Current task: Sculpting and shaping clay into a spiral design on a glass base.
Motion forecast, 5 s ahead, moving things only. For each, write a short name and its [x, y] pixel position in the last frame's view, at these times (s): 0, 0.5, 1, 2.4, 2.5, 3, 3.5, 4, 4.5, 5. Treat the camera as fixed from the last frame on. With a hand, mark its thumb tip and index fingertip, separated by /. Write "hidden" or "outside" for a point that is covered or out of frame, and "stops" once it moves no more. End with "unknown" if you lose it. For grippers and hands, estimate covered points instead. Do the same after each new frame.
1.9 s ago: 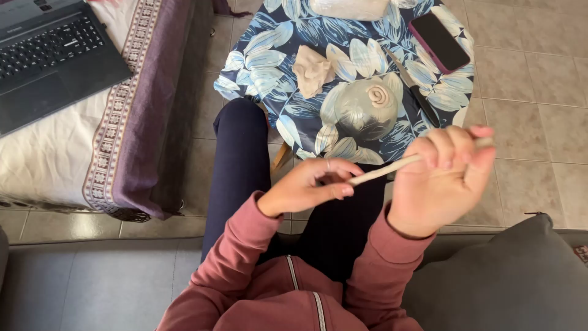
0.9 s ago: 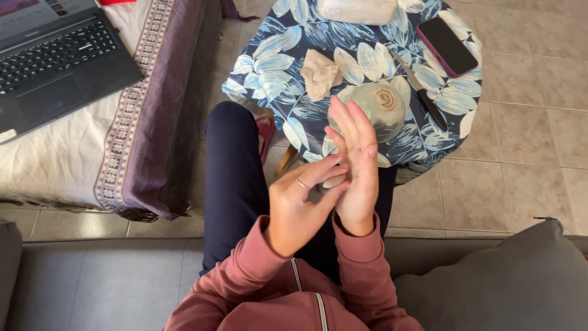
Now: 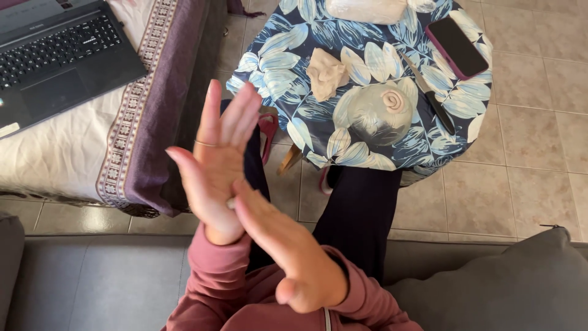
rolled beige clay rope: [232, 203] [340, 201] hidden [377, 144] [383, 132] [380, 105] [382, 107] [382, 108] [370, 104] [347, 109]
left hand: [177, 153]/[221, 87] [363, 260]/[391, 181] [317, 189]/[315, 115] [367, 148]/[373, 135] [371, 129]/[377, 123] [372, 101]/[377, 96] [372, 101]/[377, 97] [376, 99]/[379, 97] [361, 116]/[369, 89] [326, 133]/[310, 116]
right hand: [285, 284]/[238, 197] [434, 181]/[413, 110] [307, 196]/[309, 137] [390, 149]/[403, 140] [389, 139]/[400, 134] [399, 113]/[413, 103] [388, 113]/[397, 106] [388, 120]/[387, 112] stops

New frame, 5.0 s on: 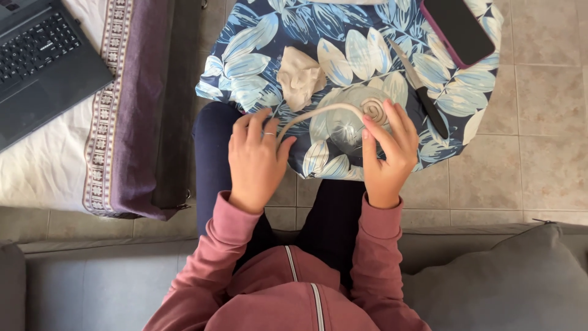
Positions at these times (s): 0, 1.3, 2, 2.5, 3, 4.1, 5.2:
rolled beige clay rope: [317, 111] [373, 71] [388, 76] [386, 90] [392, 100] [395, 132] [367, 117]
left hand: [297, 138]/[277, 121] [393, 35]/[395, 31] [417, 54]/[428, 45] [373, 127]/[383, 78] [376, 121]/[388, 89] [376, 125]/[386, 94] [317, 72]/[360, 51]
right hand: [364, 125]/[362, 116] [381, 127]/[392, 101] [396, 82]/[393, 79] [392, 95]/[389, 89] [395, 108]/[403, 103] [387, 160]/[398, 127] [341, 94]/[352, 90]

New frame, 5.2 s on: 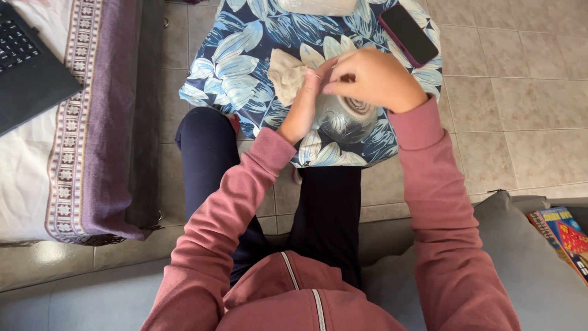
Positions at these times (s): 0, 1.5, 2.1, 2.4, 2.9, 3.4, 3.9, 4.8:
rolled beige clay rope: [354, 109] [359, 103] [359, 99] [358, 96] [360, 95] [364, 97] stops
left hand: [310, 70]/[339, 58] [354, 109]/[357, 69] [346, 98]/[351, 66] [353, 108]/[361, 78] [353, 106]/[356, 71] [360, 111]/[361, 79] [350, 106]/[351, 69] [361, 126]/[368, 92]
right hand: [331, 90]/[339, 87] [353, 83]/[349, 80] [405, 84]/[375, 57] [361, 106]/[364, 78] [369, 109]/[366, 87] [378, 104]/[367, 83] [376, 101]/[374, 80] [364, 104]/[370, 77]

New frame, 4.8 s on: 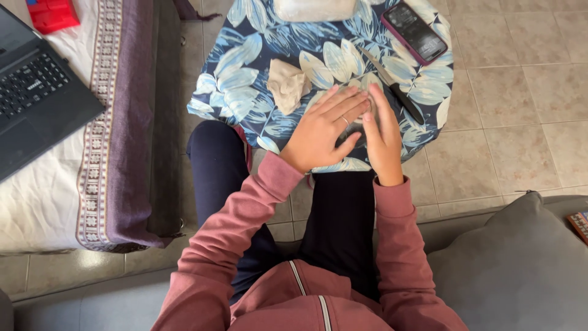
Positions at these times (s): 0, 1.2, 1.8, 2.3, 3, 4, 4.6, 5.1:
left hand: [364, 135]/[370, 100] [366, 132]/[362, 93] [360, 124]/[361, 95] [360, 123]/[363, 98] [361, 129]/[366, 98] [358, 127]/[347, 79] stops
right hand: [367, 112]/[373, 84] [372, 112]/[369, 92] [372, 112]/[369, 92] [372, 112]/[370, 92] [358, 119]/[366, 92] [366, 116]/[366, 91] [370, 109]/[365, 92] [383, 111]/[371, 95]

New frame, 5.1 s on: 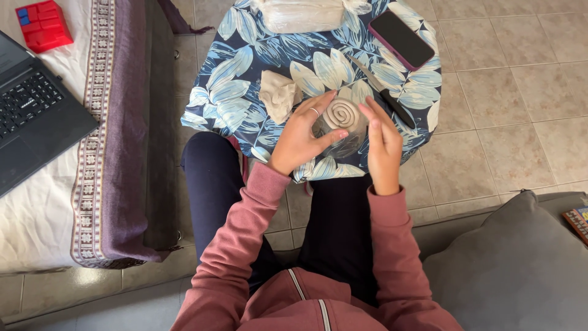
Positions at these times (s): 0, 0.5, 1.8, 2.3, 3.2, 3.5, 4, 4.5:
left hand: [348, 135]/[334, 92] [347, 136]/[335, 93] [351, 158]/[325, 81] [349, 157]/[325, 97] stops
right hand: [371, 118]/[359, 103] [347, 153]/[350, 125] [356, 157]/[350, 132] [370, 100]/[348, 102] [382, 84]/[339, 96] [375, 96]/[338, 94] [345, 136]/[323, 118] [369, 136]/[343, 119]

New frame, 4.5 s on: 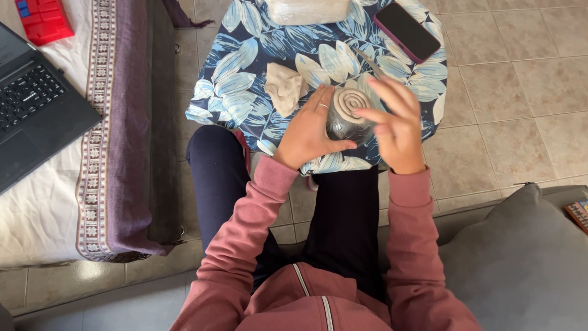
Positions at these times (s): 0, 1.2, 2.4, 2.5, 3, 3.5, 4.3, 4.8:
right hand: [378, 128]/[351, 112] [405, 107]/[368, 105] [375, 108]/[353, 101] [377, 111]/[356, 104] [373, 119]/[349, 111] [371, 113]/[348, 98] [371, 111]/[350, 92] [385, 126]/[367, 110]

